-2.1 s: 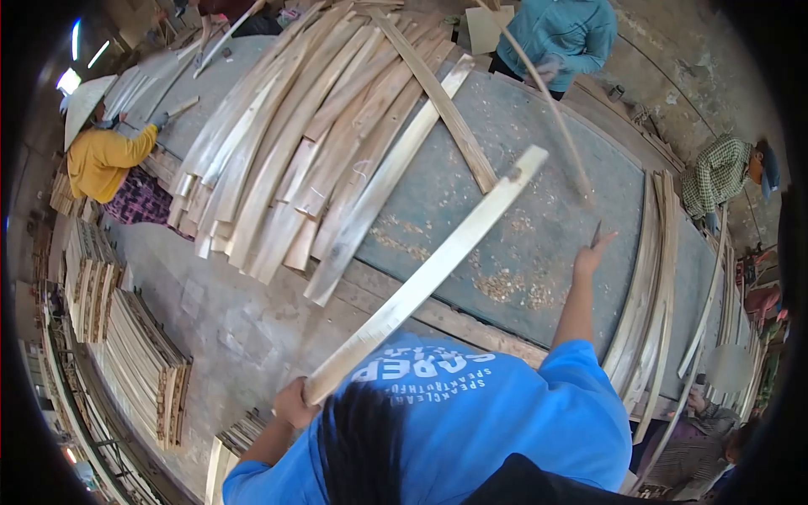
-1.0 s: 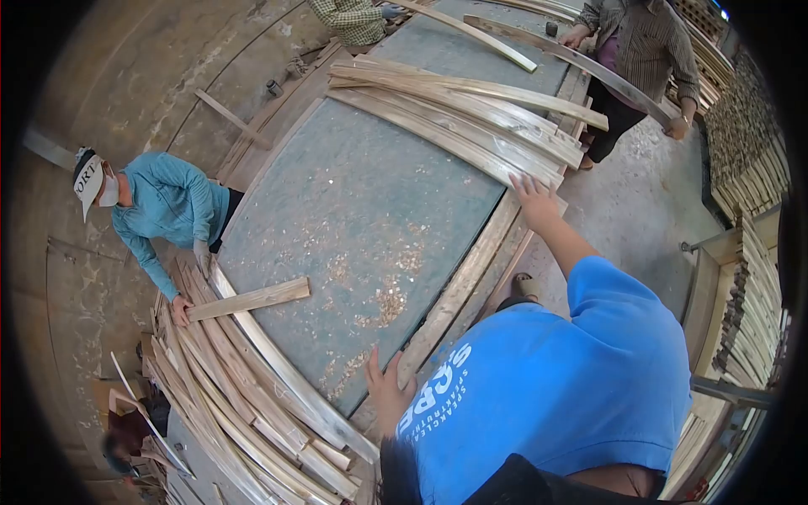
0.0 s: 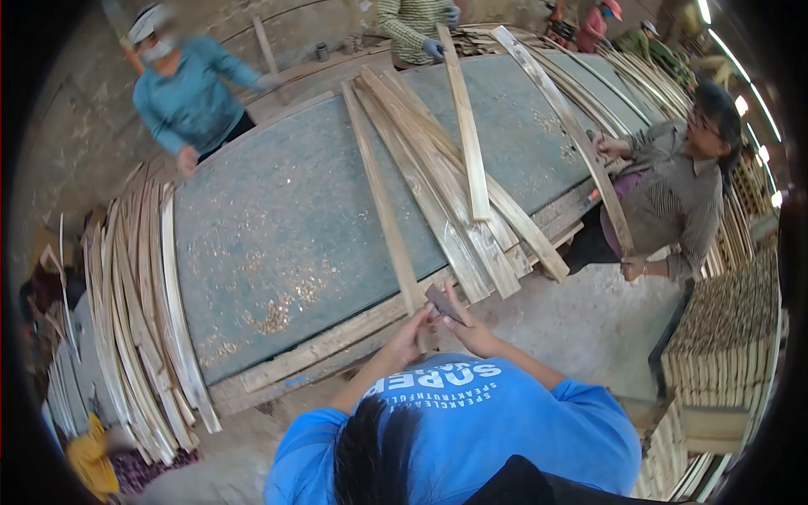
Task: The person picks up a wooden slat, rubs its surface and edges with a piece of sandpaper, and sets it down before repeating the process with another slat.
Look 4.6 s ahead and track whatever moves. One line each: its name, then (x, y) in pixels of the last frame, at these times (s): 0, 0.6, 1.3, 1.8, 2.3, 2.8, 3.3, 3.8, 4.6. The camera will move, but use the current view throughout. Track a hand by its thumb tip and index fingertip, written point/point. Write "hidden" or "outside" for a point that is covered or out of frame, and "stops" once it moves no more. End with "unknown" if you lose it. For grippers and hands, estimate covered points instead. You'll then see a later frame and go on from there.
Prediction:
piece of sandpaper: (443, 303) (321, 269) (250, 269) (224, 325) (234, 310) (245, 301) (282, 232) (266, 247) (256, 234)
curved wooden slat with chalk mark: (385, 215) (301, 263) (241, 321) (226, 327) (228, 332) (222, 354) (225, 350) (223, 352) (208, 336)
left hand: (422, 303)/(435, 310) (306, 400)/(281, 386) (251, 437)/(227, 399) (227, 433)/(207, 397) (236, 433)/(211, 395) (196, 474)/(182, 454) (193, 473)/(183, 457) (241, 486)/(225, 470) (189, 467)/(173, 445)
right hand: (444, 324)/(447, 283) (348, 296)/(319, 258) (274, 276)/(240, 273) (237, 333)/(224, 328) (254, 316)/(230, 310) (266, 300)/(238, 290) (296, 243)/(278, 220) (283, 254)/(260, 243) (267, 247)/(247, 237)

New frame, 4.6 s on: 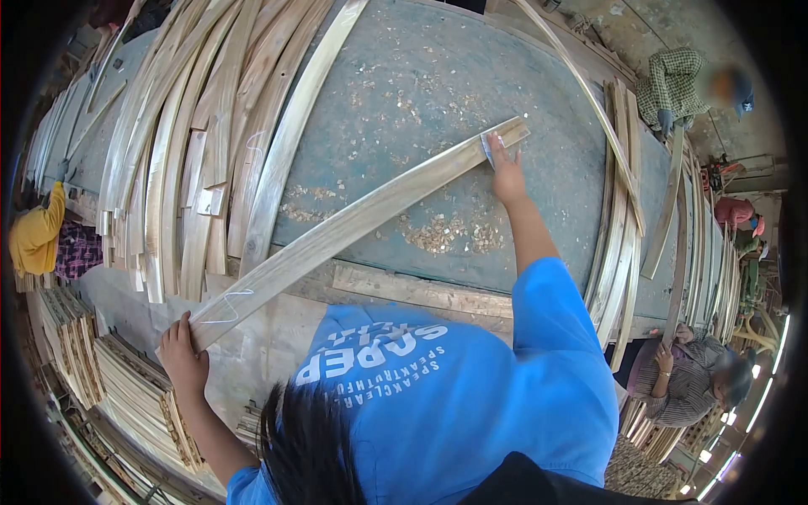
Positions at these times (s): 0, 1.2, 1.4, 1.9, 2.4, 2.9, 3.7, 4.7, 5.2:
piece of sandpaper: (490, 145) (517, 136) (524, 126) (524, 131) (512, 154) (559, 215) (616, 343) (623, 356) (636, 361)
curved wooden slat with chalk mark: (366, 215) (377, 194) (373, 199) (374, 192) (348, 192) (181, 118) hidden hidden hidden
curved wooden slat with knots: hidden hidden hidden hidden hidden hidden (618, 271) (628, 277) (609, 253)
left hand: (197, 354)/(186, 315) (165, 328)/(157, 289) (171, 335)/(162, 297) (173, 336)/(159, 299) (197, 356)/(179, 340) (181, 262)/(152, 260) (516, 339)/(532, 311) (620, 346)/(615, 346) (577, 346)/(590, 343)
right hand: (489, 167)/(478, 138) (513, 153)/(517, 128) (526, 140)/(531, 120) (521, 149)/(526, 123) (508, 172)/(525, 149) (547, 235)/(566, 205) (611, 350)/(618, 339) (615, 361)/(629, 344) (630, 377)/(648, 342)

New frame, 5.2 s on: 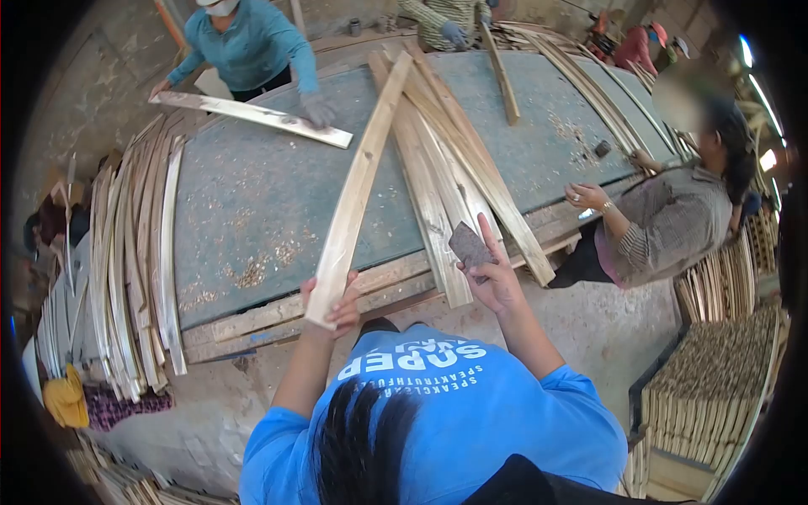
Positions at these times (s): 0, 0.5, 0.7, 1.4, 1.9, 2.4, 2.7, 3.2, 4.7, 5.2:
piece of sandpaper: (471, 250) (334, 261) (337, 229) (221, 288) (200, 319) (191, 325) (206, 333) (214, 311) (160, 327) (157, 324)
curved wooden slat with knots: (359, 183) (352, 202) (337, 217) (239, 277) (204, 331) (205, 355) (218, 358) (229, 353) (164, 354) (165, 354)
left hand: (319, 282)/(352, 272) (330, 342)/(305, 317) (305, 354)/(288, 329) (231, 432)/(218, 414) (242, 451)/(232, 448) (237, 451)/(224, 441) (255, 451)/(242, 443) (274, 448)/(258, 440) (177, 443)/(169, 426) (176, 440)/(170, 425)
right hand: (474, 274)/(478, 218) (364, 266)/(325, 258) (354, 247)/(319, 236) (240, 301)/(212, 305) (214, 323)/(199, 325) (202, 329)/(192, 331) (219, 327)/(202, 337) (230, 306)/(209, 321) (175, 335)/(160, 340) (169, 327)/(153, 328)

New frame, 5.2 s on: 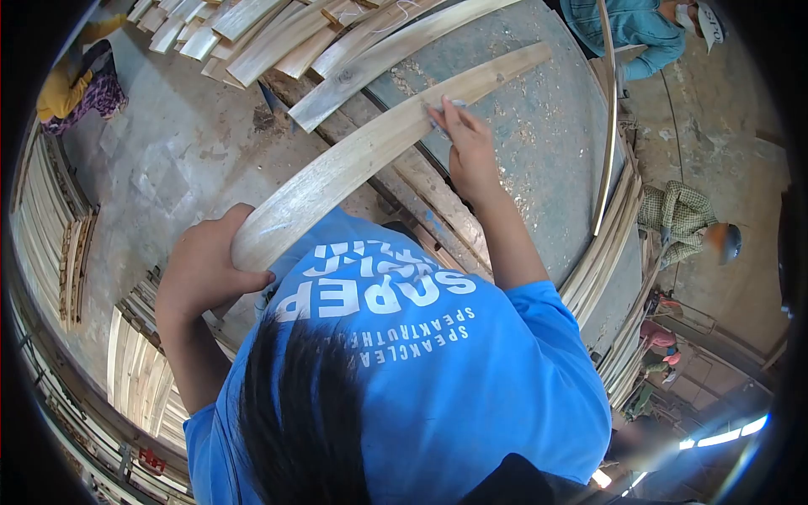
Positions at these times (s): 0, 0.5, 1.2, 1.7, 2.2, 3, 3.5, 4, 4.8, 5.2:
piece of sandpaper: (448, 109) (438, 112) (444, 99) (439, 99) (437, 101) (423, 106) (417, 108) (407, 108) (514, 82) (497, 83)
curved wooden slat with knots: (391, 134) (381, 132) (380, 125) (370, 128) (369, 126) (365, 134) (364, 134) (372, 134) (419, 103) (430, 106)
left hand: (268, 282)/(255, 223) (260, 275)/(250, 216) (254, 266)/(244, 212) (252, 261)/(242, 213) (250, 259)/(240, 211) (252, 267)/(243, 211) (250, 263)/(241, 212) (253, 265)/(245, 215) (239, 265)/(229, 198) (251, 278)/(239, 209)
right hand: (454, 138)/(439, 101) (461, 133)/(439, 94) (467, 122)/(440, 87) (461, 127)/(434, 91) (461, 127)/(434, 92) (449, 128)/(422, 96) (448, 125)/(417, 94) (441, 120)/(408, 99) (524, 103)/(517, 71) (518, 98)/(498, 72)

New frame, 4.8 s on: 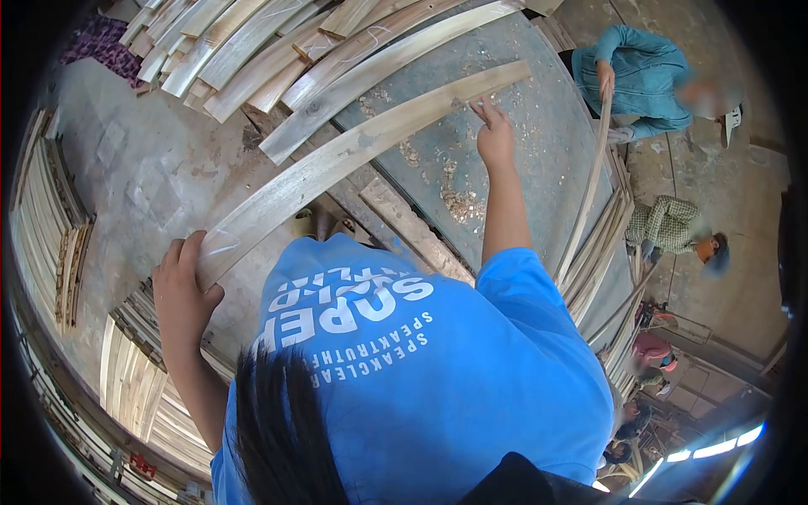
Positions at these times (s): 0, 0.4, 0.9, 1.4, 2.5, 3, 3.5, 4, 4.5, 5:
piece of sandpaper: (478, 107) (461, 109) (468, 106) (472, 109) (470, 112) (474, 110) (473, 111) (521, 96) (463, 100) (461, 93)
curved wooden slat with knots: (369, 140) (380, 143) (381, 150) (382, 162) (377, 158) (383, 153) (381, 153) (397, 162) (386, 150) (384, 153)
left hand: (209, 292)/(198, 234) (217, 304)/(205, 246) (224, 312)/(211, 255) (233, 321)/(219, 265) (223, 311)/(205, 245) (224, 307)/(208, 244) (222, 309)/(208, 262) (260, 338)/(254, 306) (262, 351)/(234, 294) (261, 339)/(224, 310)
right hand: (490, 128)/(482, 95) (484, 124)/(462, 98) (489, 123)/(469, 96) (492, 123)/(475, 96) (488, 126)/(474, 99) (489, 125)/(474, 98) (492, 125)/(475, 98) (527, 109)/(517, 84) (482, 113)/(470, 83) (478, 100)/(464, 82)

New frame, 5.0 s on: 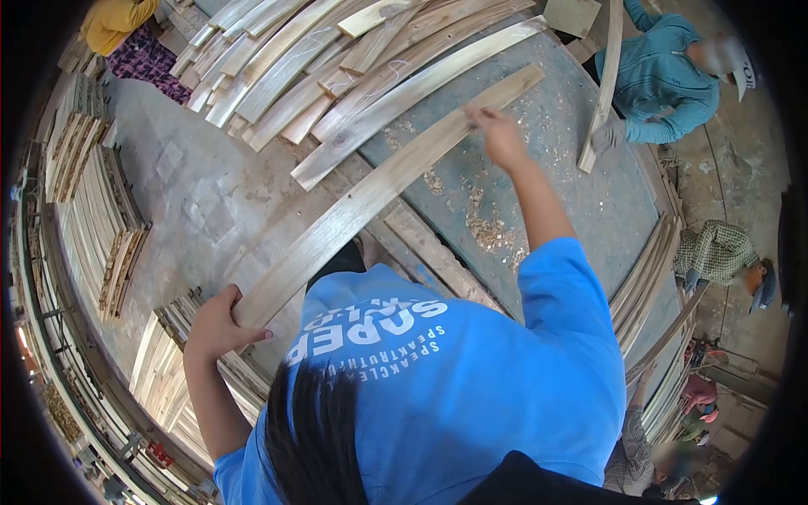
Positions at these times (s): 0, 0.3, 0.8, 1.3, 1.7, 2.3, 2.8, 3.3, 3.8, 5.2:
piece of sandpaper: (475, 117) (469, 120) (518, 144) (548, 226) (529, 301) (569, 420) (567, 420) (568, 439) (586, 372) (548, 281)
curved wooden slat with knots: (391, 178) (397, 174) (410, 178) (392, 49) outside hidden hidden hidden hidden hidden
curved wooden slat with brown grain: hidden hidden hidden hidden hidden (612, 369) (621, 377) (628, 372) (591, 322) (546, 283)
left hand: (265, 335)/(239, 307) (274, 325)/(245, 301) (283, 292)/(277, 302) (265, 201)/(257, 201) (274, 73)/(236, 59) (516, 361)/(531, 345) (574, 401)/(589, 373) (588, 385)/(587, 375) (478, 374)/(502, 335) (437, 326)/(472, 266)
right hand: (492, 123)/(476, 106) (489, 128)/(469, 107) (516, 160)/(524, 131) (543, 247)/(561, 217) (513, 325)/(533, 296) (557, 427)/(577, 417) (559, 429)/(578, 414) (558, 447)/(578, 434) (576, 392)/(592, 364) (548, 307)/(544, 276)

